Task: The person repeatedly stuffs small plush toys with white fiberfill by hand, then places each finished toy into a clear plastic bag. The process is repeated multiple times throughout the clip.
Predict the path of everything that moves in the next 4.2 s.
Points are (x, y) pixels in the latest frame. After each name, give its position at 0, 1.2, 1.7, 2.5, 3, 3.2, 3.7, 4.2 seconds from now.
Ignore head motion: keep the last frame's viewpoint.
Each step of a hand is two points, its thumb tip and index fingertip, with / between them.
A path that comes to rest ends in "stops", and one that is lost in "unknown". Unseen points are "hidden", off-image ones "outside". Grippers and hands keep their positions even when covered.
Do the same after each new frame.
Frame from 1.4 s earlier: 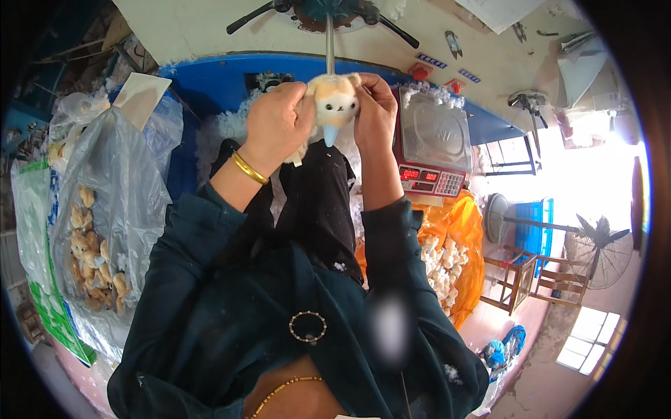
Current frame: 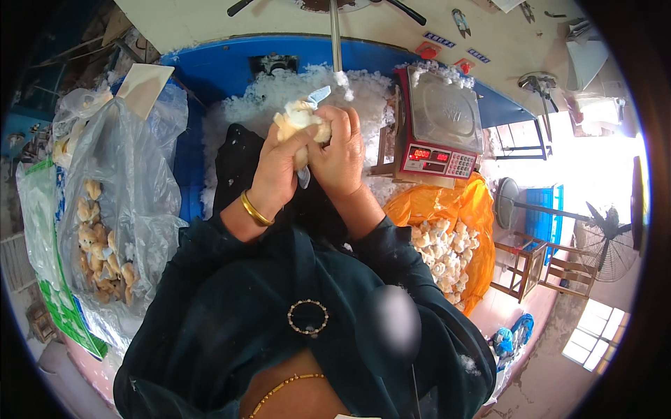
cream plush toy with blue tip: (312, 126) (319, 133) (334, 56) (334, 70) (333, 79) (347, 78) (334, 77) (373, 124)
cream plush toy with blue tip: (290, 128) (275, 118) (301, 32) (292, 51) (290, 61) (307, 71) (292, 64) (286, 92)
left hand: (301, 120)/(305, 110) (305, 132)/(301, 113) (326, 32)/(328, 33) (322, 48)/(318, 49) (315, 64)/(311, 61) (319, 72)/(322, 73) (306, 64)/(307, 61) (301, 76)/(312, 76)
right hand: (311, 132)/(321, 112) (327, 136)/(330, 124) (349, 32)/(343, 41) (351, 42)/(351, 51) (354, 56)/(359, 63) (363, 52)/(367, 56) (353, 57)/(361, 62) (390, 122)/(398, 121)

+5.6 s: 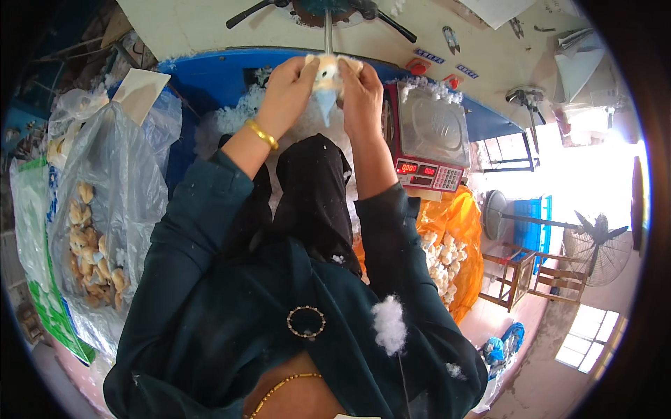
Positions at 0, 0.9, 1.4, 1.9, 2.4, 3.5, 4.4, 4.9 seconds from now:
cream plush toy with blue tip: (327, 78) (332, 89) (337, 94) (331, 93) (349, 115) hidden hidden hidden
cream plush toy with blue tip: hidden hidden hidden hidden hidden hidden (282, 131) (323, 75)
cream plush toy with blue tip: hidden hidden hidden hidden hidden (69, 222) (224, 146) (291, 63)
left hand: (314, 63)/(314, 78) (320, 73)/(310, 83) (326, 77)/(312, 87) (315, 79)/(307, 89) (317, 104)/(312, 105) (74, 217)/(68, 216) (244, 145)/(249, 126) (309, 63)/(313, 68)
right hand: (341, 63)/(338, 70) (349, 70)/(346, 80) (356, 74)/(360, 83) (351, 75)/(357, 82) (379, 100)/(379, 96) (311, 154)/(310, 145) (291, 130)/(293, 121) (341, 59)/(337, 68)

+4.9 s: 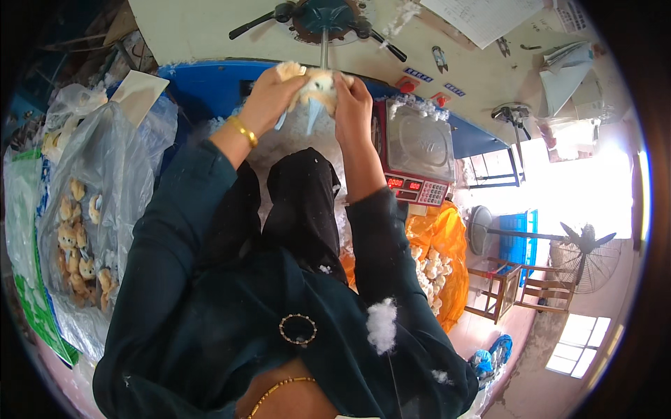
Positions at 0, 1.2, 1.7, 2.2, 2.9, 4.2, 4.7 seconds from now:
cream plush toy with blue tip: (319, 90) (322, 106) (312, 99) (344, 155) hidden hidden hidden
cream plush toy with blue tip: (289, 76) (292, 91) (279, 80) (275, 120) (303, 149) (321, 76) (321, 102)
left hand: (306, 78)/(309, 83) (300, 99)/(306, 90) (286, 90)/(292, 79) (286, 101)/(301, 107) (292, 135)/(294, 131) (316, 55)/(318, 62) (316, 84)/(302, 97)
right hand: (336, 75)/(332, 84) (345, 87)/(351, 94) (333, 83)/(340, 88) (360, 147)/(370, 148) (306, 146)/(302, 141) (336, 60)/(334, 69) (337, 81)/(332, 87)

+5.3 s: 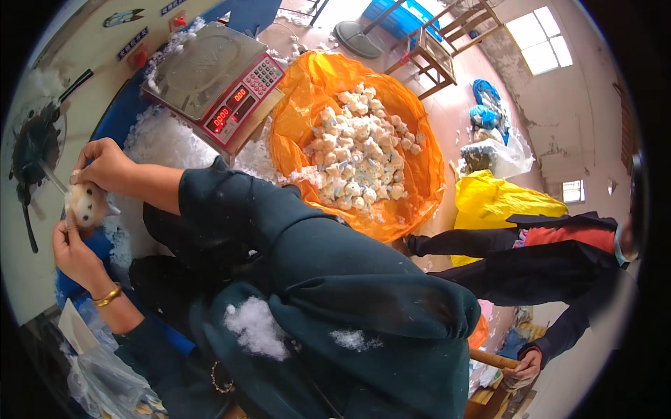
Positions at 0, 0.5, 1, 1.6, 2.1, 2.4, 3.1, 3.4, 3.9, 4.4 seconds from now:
cream plush toy with blue tip: (154, 402) (154, 402) (154, 402) (131, 396) (113, 270) (118, 237) (103, 245) (87, 227) (82, 185) (58, 168)
left hand: (69, 213)/(76, 220) (72, 228)/(73, 224) (135, 368)/(139, 370) (136, 398)/(125, 396) (107, 296)/(84, 288) (105, 235)/(110, 238) (83, 252)/(87, 236) (67, 233)/(76, 217) (64, 197)/(75, 189) (46, 176)/(56, 176)
right hand: (75, 184)/(82, 176) (83, 199)/(85, 190) (289, 111)/(290, 103) (196, 178)/(194, 174) (107, 248)/(109, 248) (108, 218)/(111, 210) (96, 234)/(98, 221) (88, 214)/(94, 199) (78, 164)/(87, 163) (55, 145)/(63, 146)

